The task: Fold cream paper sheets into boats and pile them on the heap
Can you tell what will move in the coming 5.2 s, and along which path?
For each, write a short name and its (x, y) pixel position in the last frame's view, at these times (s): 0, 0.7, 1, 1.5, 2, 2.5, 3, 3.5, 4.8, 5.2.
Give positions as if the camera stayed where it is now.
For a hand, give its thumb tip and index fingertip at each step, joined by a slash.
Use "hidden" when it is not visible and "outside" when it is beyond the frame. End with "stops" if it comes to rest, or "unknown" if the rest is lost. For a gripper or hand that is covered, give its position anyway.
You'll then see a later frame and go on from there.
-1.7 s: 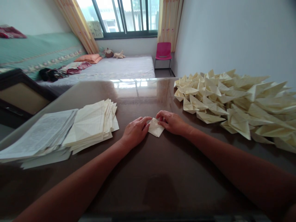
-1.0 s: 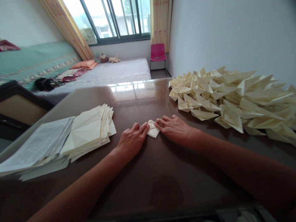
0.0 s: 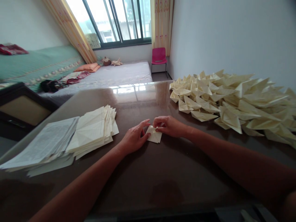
folded cream paper boat: (154, 134) (148, 125) (152, 130) (152, 127) (153, 128) (153, 128) (153, 128) (152, 127) (150, 126) (150, 130)
left hand: (149, 134)/(150, 121) (149, 129)/(146, 126) (148, 134)/(150, 135) (148, 131)/(149, 133) (148, 127)/(150, 124) (148, 127)/(150, 123) (148, 126)/(151, 121) (148, 132)/(152, 128) (144, 128)/(146, 123) (148, 130)/(150, 124)
right hand: (157, 130)/(155, 130) (152, 127)/(154, 127) (158, 131)/(158, 131) (159, 130)/(158, 132) (160, 130)/(157, 126) (163, 130)/(159, 127) (157, 127)/(157, 128) (158, 132)/(152, 128) (154, 129)/(152, 127) (152, 132)/(150, 128)

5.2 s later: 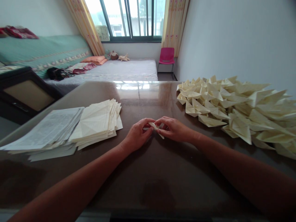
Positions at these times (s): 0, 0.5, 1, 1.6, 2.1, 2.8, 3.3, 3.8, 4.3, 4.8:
left hand: (154, 128)/(156, 123) (156, 128)/(156, 125) (151, 131)/(154, 130) (155, 135)/(151, 136) (155, 137)/(155, 134) (154, 144)/(153, 143) (154, 136)/(154, 126) (153, 129)/(154, 125) (153, 127)/(154, 127) (150, 122)/(151, 122)
right hand: (158, 131)/(155, 127) (158, 128)/(157, 127) (161, 130)/(158, 129) (160, 133)/(160, 134) (157, 135)/(156, 132) (160, 144)/(155, 138) (157, 136)/(156, 127) (155, 129)/(156, 126) (156, 127)/(158, 129) (159, 121)/(161, 124)

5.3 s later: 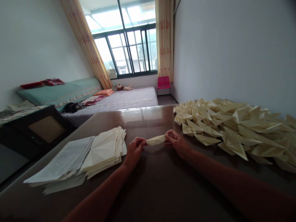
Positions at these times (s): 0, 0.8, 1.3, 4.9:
left hand: (146, 140)/(146, 142) (151, 144)/(146, 147) (155, 149)/(152, 146) unknown
right hand: (164, 135)/(167, 136) (162, 138)/(165, 138) (158, 150)/(160, 147) (154, 191)/(145, 192)

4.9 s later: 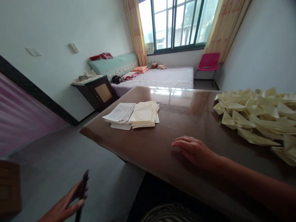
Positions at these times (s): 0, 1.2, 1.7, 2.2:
black smartphone: hidden (194, 116) (187, 109) (187, 109)
right hand: (181, 150)/(173, 147) (202, 92)/(193, 97) (185, 117)/(192, 103) (198, 107)/(191, 106)

